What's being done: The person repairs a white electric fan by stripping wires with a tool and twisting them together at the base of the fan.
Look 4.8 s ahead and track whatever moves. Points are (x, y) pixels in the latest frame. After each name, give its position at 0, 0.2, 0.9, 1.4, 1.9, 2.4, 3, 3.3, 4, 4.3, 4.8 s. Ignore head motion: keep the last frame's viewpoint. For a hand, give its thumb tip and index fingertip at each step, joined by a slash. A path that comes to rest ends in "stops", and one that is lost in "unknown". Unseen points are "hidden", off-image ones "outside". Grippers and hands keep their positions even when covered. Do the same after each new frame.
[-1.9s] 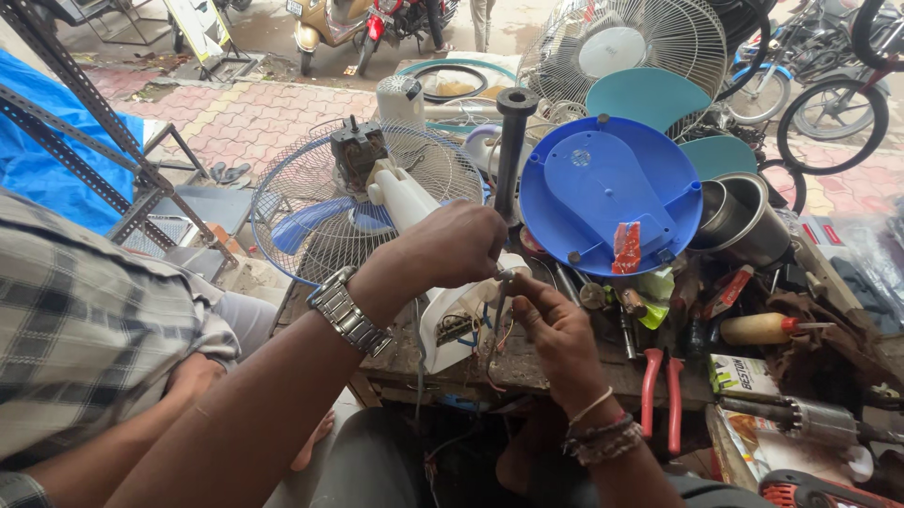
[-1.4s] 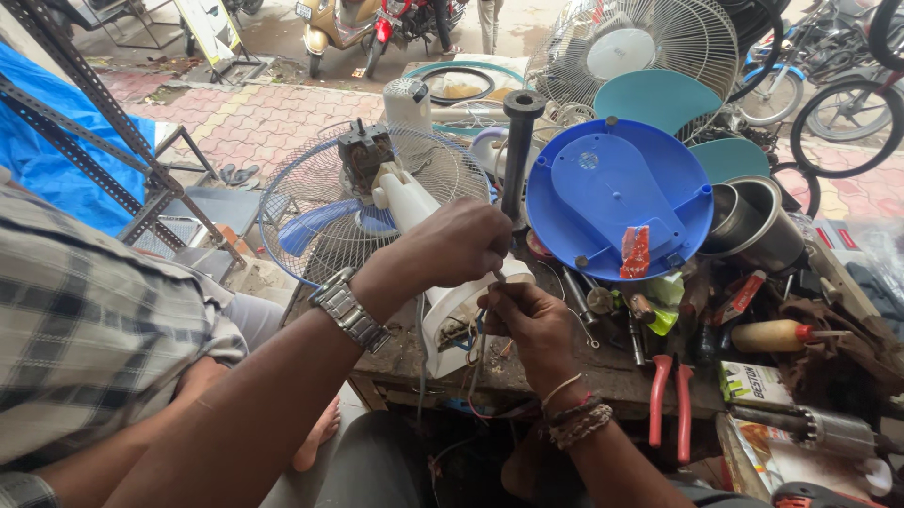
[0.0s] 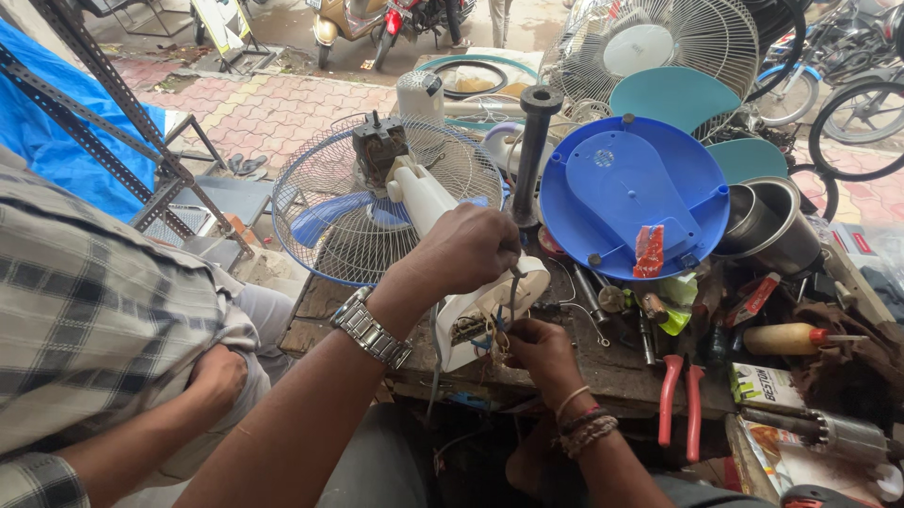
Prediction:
grey power cable: (513, 294) (512, 295) (517, 351) (504, 383) (527, 396) (475, 415) (483, 384) (546, 300) (518, 275) (508, 277) (457, 365)
left hand: (510, 258)/(511, 255) (517, 260)/(510, 256) (495, 354)/(496, 342) (503, 377)/(507, 373) (513, 432)/(515, 429) (480, 383)/(476, 383) (477, 275)/(452, 288) (513, 268)/(502, 258) (503, 238)/(491, 240) (496, 243)/(490, 238) (518, 277)/(512, 263)
right hand: (505, 340)/(499, 334) (512, 352)/(508, 341) (552, 361)/(536, 359) (525, 384)/(518, 377) (564, 358)/(547, 347) (490, 424)/(495, 411) (500, 421)/(486, 422) (556, 350)/(541, 333) (501, 322)/(503, 307) (494, 322)/(495, 311) (498, 321)/(494, 313)

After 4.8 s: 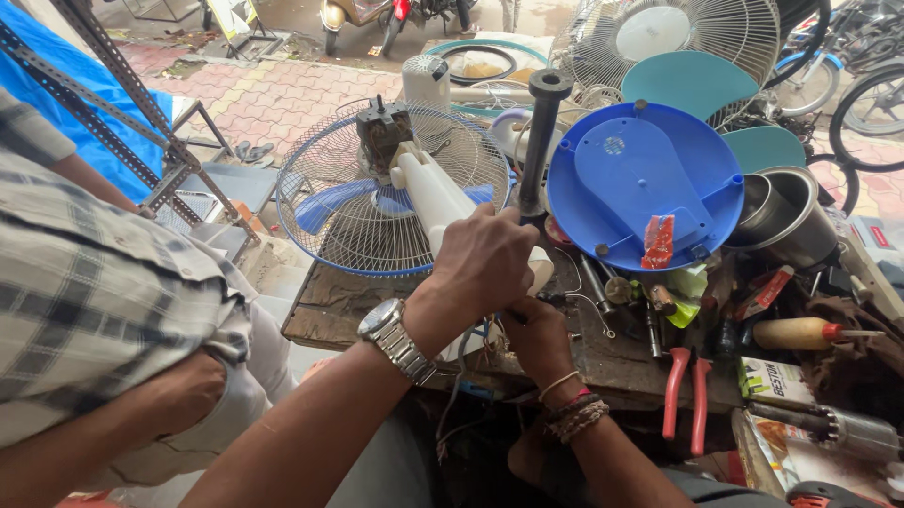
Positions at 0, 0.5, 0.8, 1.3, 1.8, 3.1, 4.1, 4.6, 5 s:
grey power cable: (460, 356) (467, 353) (543, 309) (545, 452) (526, 424) (513, 442) (489, 427) (483, 424) (481, 418)
left hand: (524, 267)/(518, 252) (519, 270)/(512, 257) (497, 289)/(506, 254) (528, 474)/(547, 433) (495, 451)/(491, 448) (510, 398)/(515, 402) (489, 409)/(490, 424) stops
right hand: (503, 312)/(499, 304) (506, 319)/(505, 308) (575, 370)/(571, 376) (585, 454)/(576, 444) (558, 403)/(563, 395) (531, 403)/(533, 403) (723, 310)/(733, 307) (731, 305)/(740, 298) (723, 308)/(723, 312)

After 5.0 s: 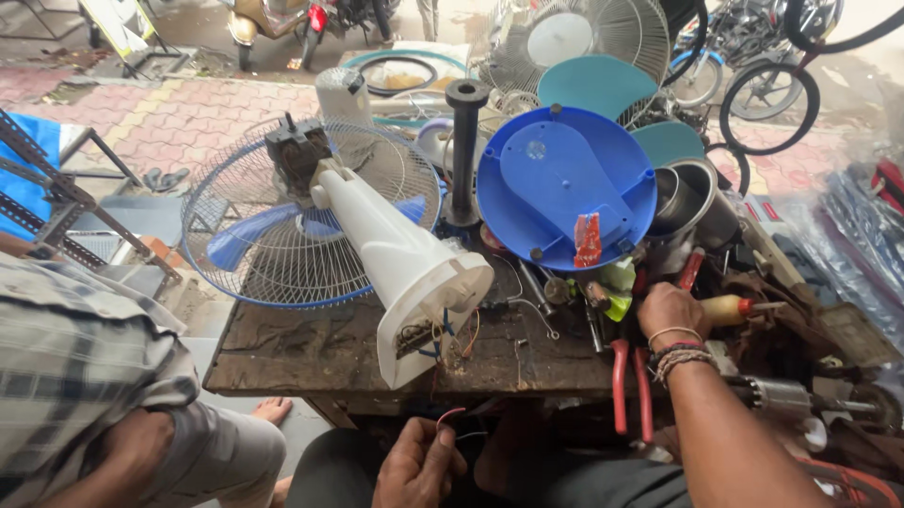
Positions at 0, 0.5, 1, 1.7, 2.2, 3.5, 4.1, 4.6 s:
grey power cable: (436, 440) (452, 452) (471, 451) (465, 452) (462, 456) hidden hidden (454, 418)
left hand: (443, 428)/(448, 439) (440, 411)/(454, 417) (466, 407)/(478, 415) (462, 414)/(475, 422) (460, 416)/(471, 425) (390, 395)/(359, 353) (388, 369)/(367, 335) (453, 434)/(424, 376)
right hand: (653, 296)/(653, 300) (652, 296)/(654, 301) (653, 299)/(652, 304) (651, 296)/(653, 297) (642, 299)/(672, 293) (499, 339)/(546, 285) (517, 342)/(547, 301) (457, 449)/(457, 384)

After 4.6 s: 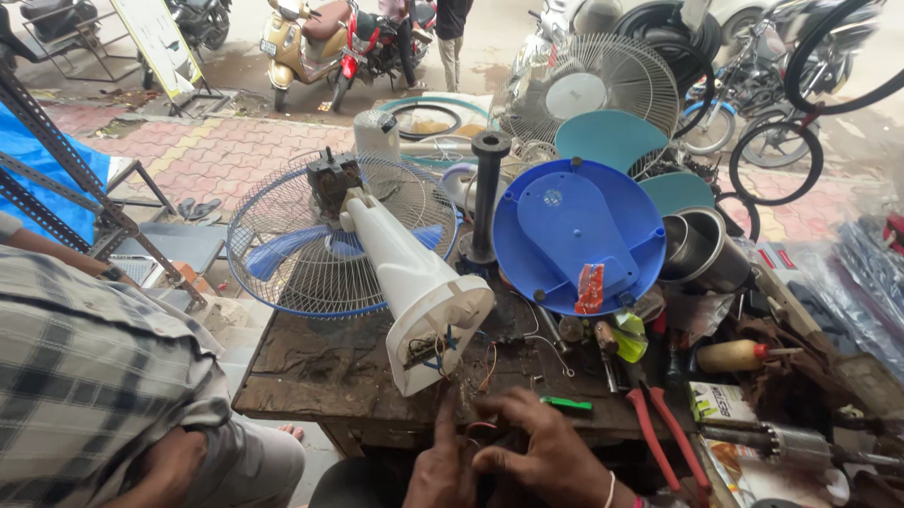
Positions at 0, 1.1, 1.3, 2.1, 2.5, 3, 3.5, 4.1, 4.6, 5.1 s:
grey power cable: (472, 435) (507, 400) (509, 397) (504, 397) stops
green utility knife: (562, 404) (529, 387) (539, 370) hidden hidden hidden hidden hidden hidden hidden
left hand: (470, 451)/(443, 391) (489, 402)/(482, 400) (489, 395)/(485, 388) (484, 367)/(476, 364) (483, 375)/(473, 367) (478, 370)/(477, 361) (482, 360)/(477, 354) (481, 366)/(476, 361) (480, 369)/(477, 363) (478, 377)/(477, 370)
right hand: (477, 460)/(477, 397) (545, 389)/(543, 380) (553, 374)/(553, 367) (515, 395)/(505, 389) (512, 400)/(497, 390) (511, 395)/(499, 391) (503, 397)/(490, 387) (491, 398)/(495, 392) (498, 396)/(495, 392) (512, 400)/(507, 397)

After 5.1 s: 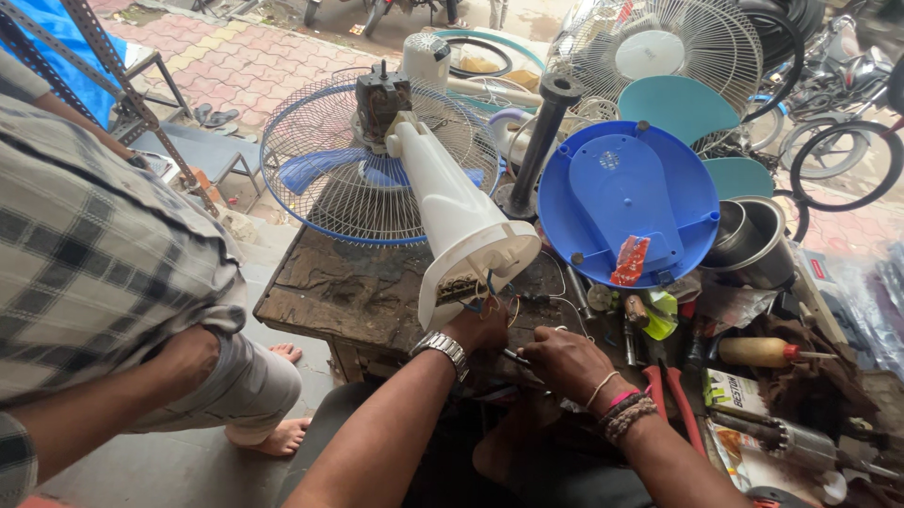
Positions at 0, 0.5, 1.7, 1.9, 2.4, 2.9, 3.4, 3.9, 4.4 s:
grey power cable: (514, 356) (520, 356) (530, 362) (529, 362) (530, 362) (521, 378) (521, 369) (529, 369) (532, 366)
green utility knife: hidden hidden hidden hidden hidden (564, 336) (619, 335) stops
left hand: (497, 336)/(497, 330) (499, 335)/(496, 331) (512, 351)/(494, 333) (513, 353)/(492, 334) (514, 353)/(494, 328) (502, 376)/(490, 374) (519, 379)/(520, 374) (525, 361)/(526, 365) (531, 367)/(520, 365)
right hand: (534, 363)/(528, 359) (545, 363)/(538, 359) (556, 378)/(546, 361) (557, 378)/(547, 362) (570, 378)/(563, 367) (567, 341)/(547, 322) (545, 363)/(544, 359) (545, 375)/(537, 368) (551, 378)/(545, 368)

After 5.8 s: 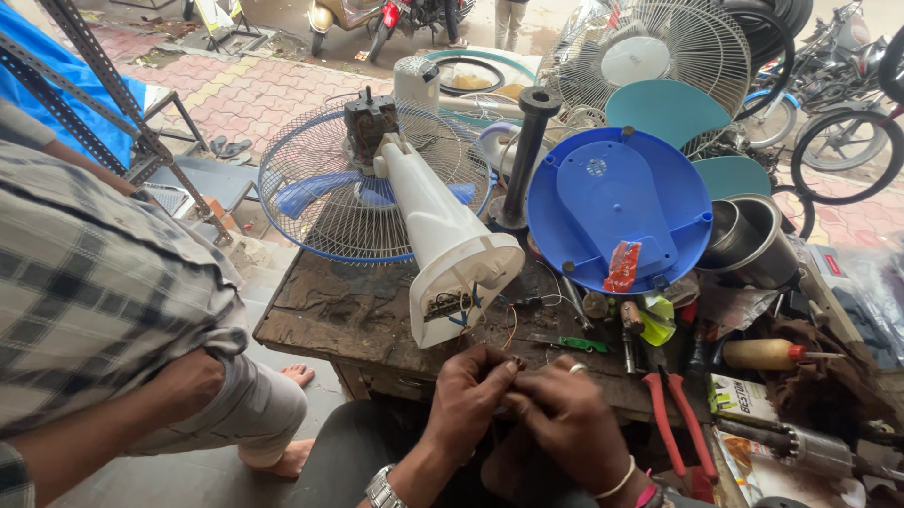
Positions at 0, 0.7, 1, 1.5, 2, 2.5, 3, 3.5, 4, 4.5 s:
grey power cable: (514, 370) (528, 371) (524, 374) (572, 366) (541, 369) (523, 372) (507, 349) (509, 344) (520, 357) (522, 347)
red-handled pliers: (668, 395) (668, 395) (668, 395) (668, 395) (668, 395) (654, 393) (640, 379) (523, 409) (528, 406) (534, 400)
left hand: (513, 365)/(518, 369) (520, 380)/(530, 379) (523, 376)/(527, 373) (538, 440)/(541, 441) (527, 396)/(519, 398) (501, 378)/(510, 388) (491, 363)/(498, 373) (500, 348)/(503, 359) (507, 362)/(504, 373) (505, 356)/(505, 367)
right hand: (518, 394)/(515, 386) (534, 360)/(527, 361) (538, 368)/(523, 364) (586, 329)/(576, 332) (569, 341)/(560, 347) (638, 417)/(664, 392) (628, 396)/(614, 391) (535, 469)/(511, 413) (529, 468)/(517, 415) (519, 439)/(535, 421)

